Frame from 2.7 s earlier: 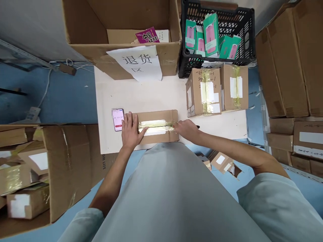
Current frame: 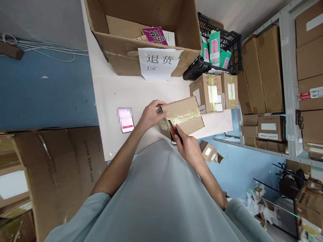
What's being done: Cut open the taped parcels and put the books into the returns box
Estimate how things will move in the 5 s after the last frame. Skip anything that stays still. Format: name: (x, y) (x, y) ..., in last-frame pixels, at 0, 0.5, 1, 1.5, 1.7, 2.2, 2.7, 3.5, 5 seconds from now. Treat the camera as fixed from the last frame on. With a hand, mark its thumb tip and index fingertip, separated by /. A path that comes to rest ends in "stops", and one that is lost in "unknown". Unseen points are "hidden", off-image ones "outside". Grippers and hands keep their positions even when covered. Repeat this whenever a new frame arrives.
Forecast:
long taped cardboard parcel: (182, 118) (180, 119) (181, 119) (181, 120) (180, 118) (180, 117) (178, 116) (175, 118) (177, 121)
red and black utility knife: (176, 132) (171, 133) (170, 133) (207, 119) (206, 119) (201, 121) (198, 121) (198, 120) (201, 124)
left hand: (168, 113)/(166, 106) (166, 113)/(165, 106) (166, 113)/(165, 106) (167, 115)/(161, 103) (170, 120)/(156, 105) (194, 120)/(193, 111) (192, 119)/(192, 112) (190, 119)/(192, 111) (161, 126)/(148, 115)
right hand: (177, 136)/(175, 125) (174, 139)/(174, 126) (175, 143)/(173, 128) (205, 124)/(207, 113) (204, 120)/(206, 113) (201, 124)/(200, 115) (202, 127)/(197, 117) (201, 128)/(199, 118) (200, 121)/(198, 121)

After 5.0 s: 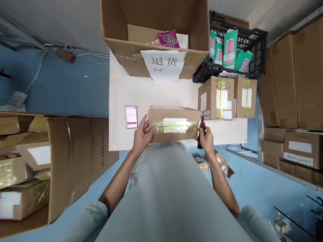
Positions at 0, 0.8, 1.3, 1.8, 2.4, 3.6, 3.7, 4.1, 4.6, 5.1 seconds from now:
long taped cardboard parcel: (174, 124) (171, 121) (172, 119) (173, 119) (174, 118) (171, 117) (169, 117) (171, 117) stops
red and black utility knife: (201, 131) (157, 123) (154, 120) (183, 119) (209, 120) (204, 126) (208, 125) stops
left hand: (155, 127)/(146, 114) (153, 123)/(154, 117) (154, 121)/(154, 114) (154, 119)/(153, 113) (155, 117)/(152, 113) (169, 123)/(162, 111) (165, 123)/(159, 111) (169, 124)/(163, 111) (193, 118)/(195, 111) (189, 117)/(193, 110)
right hand: (200, 128)/(200, 127) (170, 124)/(165, 120) (168, 121)/(164, 119) (189, 121)/(186, 120) (210, 124)/(205, 121) (199, 128)/(198, 125) (201, 128)/(200, 122) (198, 129)/(197, 122) (201, 129)/(201, 121) (202, 132)/(198, 129)

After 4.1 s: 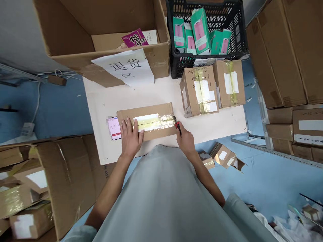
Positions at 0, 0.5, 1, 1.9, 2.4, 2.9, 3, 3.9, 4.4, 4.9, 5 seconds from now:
long taped cardboard parcel: (147, 122) (148, 123) (148, 122) (153, 122) (145, 130) (143, 129) (143, 129) (143, 126) (144, 128) stops
red and black utility knife: (178, 126) (178, 123) (178, 125) (185, 129) (190, 138) stops
left hand: (145, 131)/(137, 118) (172, 119)/(174, 111) (169, 119)/(172, 110) (129, 132)/(124, 127) (119, 140)/(117, 135) (119, 140)/(118, 134) (118, 140)/(118, 134) (153, 140)/(151, 129) (150, 153)/(154, 155) (154, 149)/(153, 148) (150, 144)/(150, 144)
right hand: (178, 130)/(178, 122) (181, 130)/(182, 121) (182, 133)/(180, 130) (183, 125)/(182, 124) (167, 133)/(170, 127) (158, 127)/(154, 115) (157, 126)/(153, 115) (158, 111)/(156, 104) (155, 125)/(152, 109) (154, 135)/(157, 132) (161, 134)/(164, 131)

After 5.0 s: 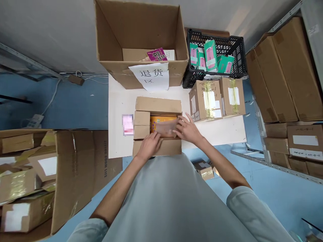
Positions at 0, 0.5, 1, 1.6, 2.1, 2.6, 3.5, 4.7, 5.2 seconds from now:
orange paperback book: (163, 125) (163, 125) (163, 125) (163, 125) (163, 123) (163, 124) (162, 125) (214, 130) (216, 133)
white translucent wrapping sheet: (166, 128) (166, 128) (166, 128) (167, 122) (167, 119) (170, 119) (162, 125) (216, 147) (220, 140)
left hand: (162, 139)/(161, 140) (152, 137)/(155, 135) (138, 133)/(137, 126) (140, 131)/(139, 123) (162, 121)/(164, 116) (161, 122)/(163, 124) (156, 123)/(162, 122) (214, 138)/(209, 133) (217, 137)/(215, 133)
right hand: (174, 131)/(175, 129) (183, 135)/(183, 129) (183, 134)/(184, 124) (173, 132)/(169, 124) (170, 132)/(168, 125) (171, 123)/(167, 116) (170, 124)/(169, 123) (220, 140)/(216, 140) (218, 135)/(221, 136)

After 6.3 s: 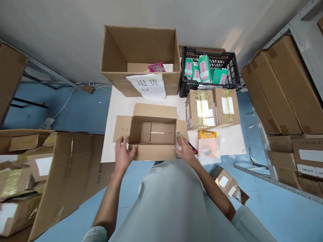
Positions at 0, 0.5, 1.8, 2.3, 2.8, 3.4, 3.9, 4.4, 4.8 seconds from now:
long taped cardboard parcel: (153, 132) (144, 118) (142, 114) stops
white translucent wrapping sheet: (209, 151) (209, 151) (207, 149) (213, 145) (219, 135) (173, 122) (141, 114) stops
left hand: (135, 144)/(128, 136) (129, 131)/(121, 121) (200, 152)/(202, 147) (206, 148)/(206, 139) (218, 139)/(222, 132) (159, 123)/(158, 123) (131, 113)/(135, 110) (145, 119)/(147, 111) (185, 137)/(187, 134)
right hand: (173, 147)/(178, 134) (160, 130)/(167, 118) (216, 146)/(215, 145) (226, 138)/(228, 143) (225, 135)/(219, 135) (193, 126)/(195, 122) (131, 114)/(131, 112) (165, 122)/(163, 122) (208, 147)/(214, 144)

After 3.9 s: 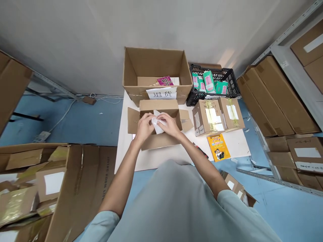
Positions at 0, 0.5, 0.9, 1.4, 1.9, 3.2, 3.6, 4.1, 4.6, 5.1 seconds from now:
orange paperback book: (219, 147) (219, 147) (218, 145) (218, 146) (238, 140) (154, 125) (160, 124) (177, 120) (174, 121) (179, 120)
left hand: (156, 122)/(159, 118) (166, 126)/(167, 119) (201, 141)/(202, 138) (210, 147)/(210, 145) (231, 145)/(224, 145) (143, 127)/(139, 116) (148, 126)/(153, 124) (185, 136)/(182, 126) (165, 117)/(161, 115) (165, 116)/(163, 118)
right hand: (157, 122)/(157, 121) (186, 128)/(183, 128) (218, 150)/(224, 147) (224, 151)/(227, 154) (251, 144)/(248, 148) (160, 125)/(161, 125) (169, 120)/(169, 119) (175, 119)/(174, 119) (188, 117)/(180, 116) (190, 118)/(188, 116)

